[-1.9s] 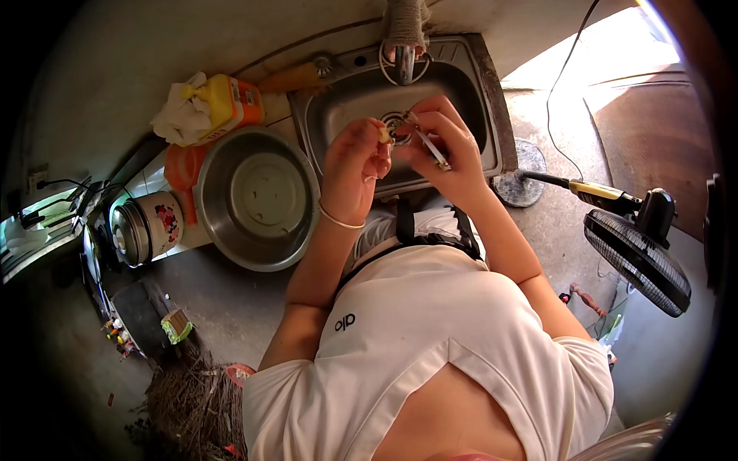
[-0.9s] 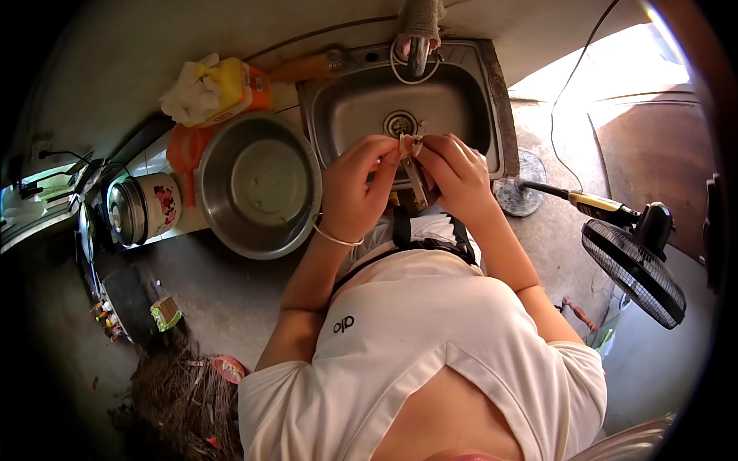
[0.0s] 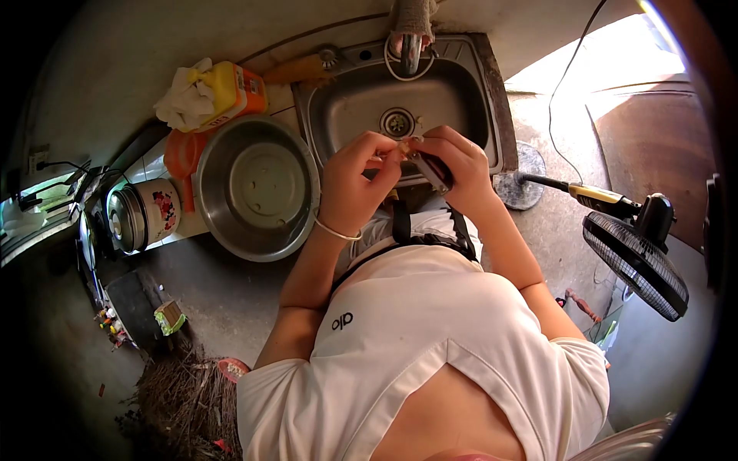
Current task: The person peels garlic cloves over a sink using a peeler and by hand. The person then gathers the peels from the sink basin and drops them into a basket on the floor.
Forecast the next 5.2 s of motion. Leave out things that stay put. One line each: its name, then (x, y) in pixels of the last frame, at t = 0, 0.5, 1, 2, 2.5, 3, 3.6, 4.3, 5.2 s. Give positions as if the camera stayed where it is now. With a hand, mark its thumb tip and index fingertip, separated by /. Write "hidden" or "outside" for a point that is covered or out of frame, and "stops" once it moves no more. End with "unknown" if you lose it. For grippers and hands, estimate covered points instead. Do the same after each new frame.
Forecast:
peeler with teal handle: (430, 172) (442, 164) (443, 161) (447, 156) (448, 153) (449, 156) (450, 165) (454, 165) (448, 160)
small garlic clove: (404, 146) (409, 147) (411, 138) (413, 148) (414, 146) (415, 149) (420, 146) (415, 151) (419, 144)
right hand: (418, 163)/(415, 140) (424, 145)/(411, 140) (421, 147)/(414, 139) (417, 156)/(420, 146) (417, 153)/(419, 142) (420, 156)/(421, 147) (433, 149)/(427, 139) (425, 159)/(423, 144) (425, 149)/(421, 128)

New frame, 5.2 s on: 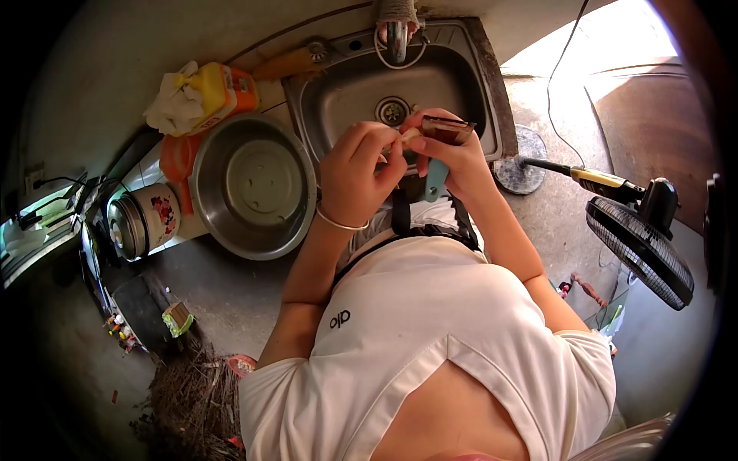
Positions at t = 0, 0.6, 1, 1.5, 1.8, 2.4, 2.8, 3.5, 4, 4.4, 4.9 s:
peeler with teal handle: (442, 151) (446, 148) (441, 141) (442, 141) (445, 146) (436, 162) (295, 173) (473, 163) (468, 168) (443, 130) (373, 164)
small garlic clove: (409, 136) (414, 139) (409, 134) (410, 133) (414, 138) (400, 150) (266, 190) hidden hidden hidden hidden
plump garlic clove: hidden hidden hidden hidden hidden hidden hidden hidden hidden (401, 105) (350, 133)
left hand: (396, 145)/(397, 139) (377, 121)/(371, 114) (372, 111)/(374, 105) (402, 140)/(399, 132) (409, 144)/(403, 138) (342, 114)/(364, 121) (357, 136)/(366, 134) (373, 134)/(369, 126) (416, 107)/(411, 100) (397, 94)/(401, 101) (334, 133)/(341, 128)
right hand: (416, 142)/(412, 120) (420, 141)/(410, 123) (414, 137)/(412, 123) (418, 133)/(415, 121) (419, 141)/(414, 126) (411, 152)/(400, 135) (284, 185)/(275, 171) (461, 146)/(457, 143) (463, 162)/(459, 157) (435, 112)/(431, 117) (354, 144)/(347, 154)

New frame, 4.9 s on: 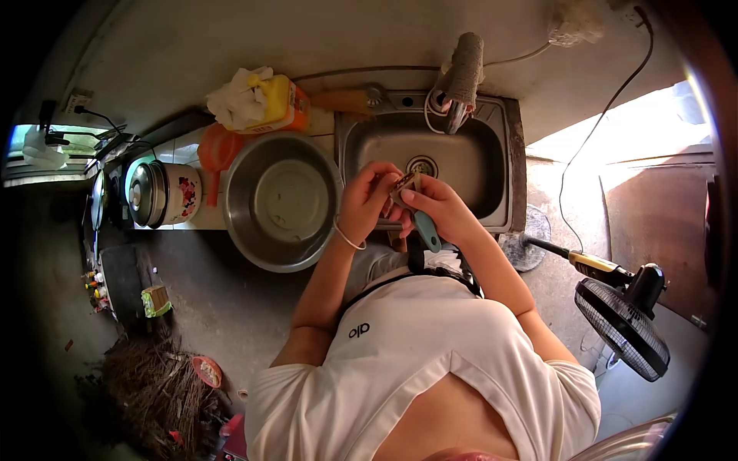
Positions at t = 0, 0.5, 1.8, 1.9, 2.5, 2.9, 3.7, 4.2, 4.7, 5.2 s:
peeler with teal handle: (416, 210) (419, 219) (439, 236) (441, 238) (427, 242) (445, 231) (448, 216) (456, 210) (447, 212) (447, 211)
plump garlic clove: (402, 181) (405, 186) (414, 200) (416, 204) (405, 200) (389, 191) (413, 197) (423, 193) (427, 190) (431, 187)
left hand: (391, 177)/(396, 175) (394, 184)/(398, 184) (401, 188)/(412, 194) (406, 197)/(415, 197) (385, 193)/(407, 197) (370, 184)/(388, 191) (403, 203)/(408, 188) (413, 197)/(413, 190) (411, 196)/(417, 194) (411, 191)/(420, 193)
right hand: (407, 191)/(397, 197) (411, 197)/(401, 208) (432, 214)/(424, 219) (433, 217)/(425, 223) (419, 224)/(412, 229) (426, 221)/(418, 211) (416, 208)/(420, 193) (427, 203)/(432, 193) (439, 190)/(428, 184) (446, 189)/(434, 188)

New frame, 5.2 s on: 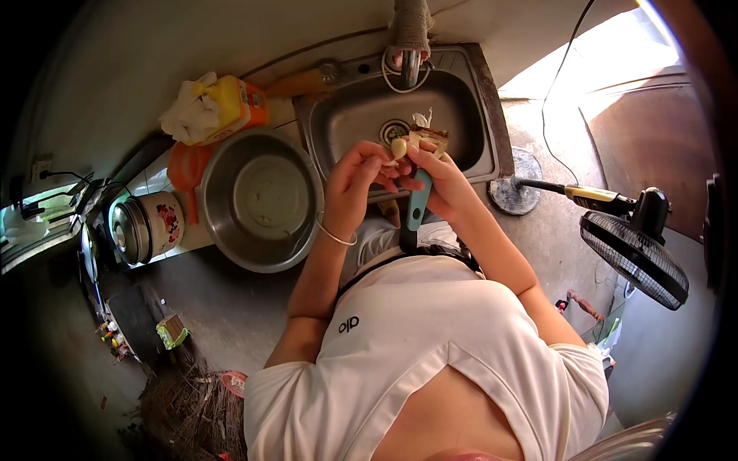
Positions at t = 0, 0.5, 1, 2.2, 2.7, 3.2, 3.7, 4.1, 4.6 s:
peeler with teal handle: (423, 169) (436, 159) (442, 146) (431, 129) (427, 137) (439, 138) (443, 132) (440, 141) (442, 132)
plump garlic clove: (399, 148) (399, 145) (405, 140) (386, 137) (379, 148) (363, 141) (382, 147) (395, 147) (386, 132)
left hand: (377, 157)/(389, 157) (389, 155)/(390, 143) (394, 146)/(395, 137) (387, 148)/(383, 135) (385, 157)/(373, 148) (344, 145)/(354, 140) (365, 148)/(376, 137) (388, 151)/(390, 137) (384, 140)/(385, 118)
right hand: (416, 146)/(403, 148) (408, 158)/(404, 138) (411, 151)/(404, 127) (400, 135)/(387, 126) (394, 145)/(385, 138) (407, 144)/(402, 135) (411, 142)/(407, 133) (415, 144)/(406, 144) (419, 140)/(410, 137)

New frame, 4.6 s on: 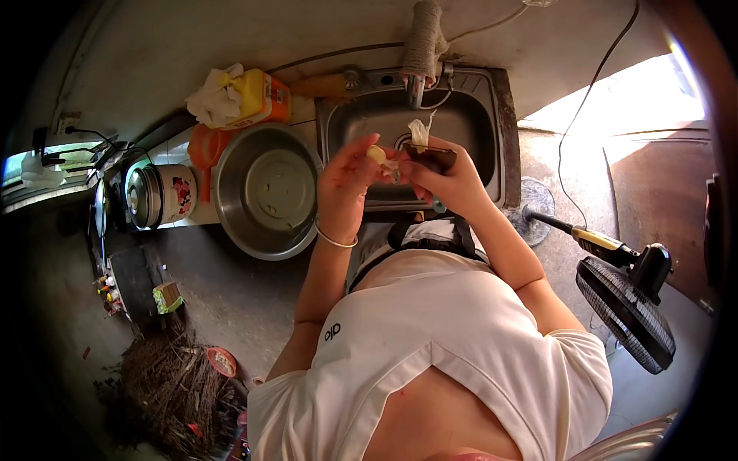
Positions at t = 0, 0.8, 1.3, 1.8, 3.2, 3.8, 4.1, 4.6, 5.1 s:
plump garlic clove: (376, 154) (380, 154) (383, 158) (387, 167) (377, 159) (369, 148) (377, 149) (393, 160) (398, 168)
left hand: (372, 162)/(378, 140) (382, 166)/(376, 146) (385, 170)/(379, 150) (389, 179)/(383, 161) (373, 166)/(371, 150) (356, 153)/(360, 137) (372, 157)/(370, 141) (385, 170)/(381, 158) (387, 179)/(387, 169)
right hand: (405, 166)/(399, 162) (398, 160)/(402, 152) (401, 162)/(400, 151) (406, 174)/(404, 160) (392, 166)/(391, 162) (405, 147)/(402, 144) (407, 153)/(407, 139) (399, 166)/(394, 149) (405, 169)/(398, 156)

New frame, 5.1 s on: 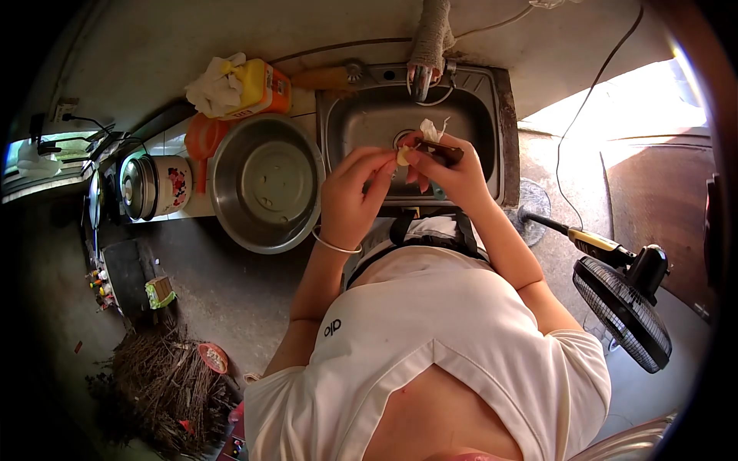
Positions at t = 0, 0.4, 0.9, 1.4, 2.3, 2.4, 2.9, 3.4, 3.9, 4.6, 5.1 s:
peeler with teal handle: (439, 157) (440, 157) (439, 160) (439, 174) (437, 166) (439, 166) (436, 168) (439, 173) (441, 180) (448, 181) (447, 187)
plump garlic clove: (402, 156) (405, 157) (406, 162) (409, 169) (403, 164) (402, 164) (399, 157) (409, 160) (413, 159) (423, 168) (424, 176)
left hand: (392, 167)/(392, 156) (393, 171)/(394, 162) (396, 176)/(396, 169) (396, 178)/(398, 172) (392, 165)/(392, 161) (392, 166)/(392, 162) (390, 164)/(387, 159) (385, 161)/(388, 155) (391, 172)/(397, 156) (405, 180)/(409, 169) (404, 183)/(406, 174)
right hand: (410, 157)/(403, 144) (411, 157)/(404, 146) (411, 162)/(407, 152) (418, 159)/(401, 158) (411, 167)/(406, 157) (410, 165)/(406, 158) (411, 160)/(401, 152) (422, 159)/(407, 148) (429, 157)/(412, 153) (432, 167)/(421, 161) (428, 179)/(420, 165)

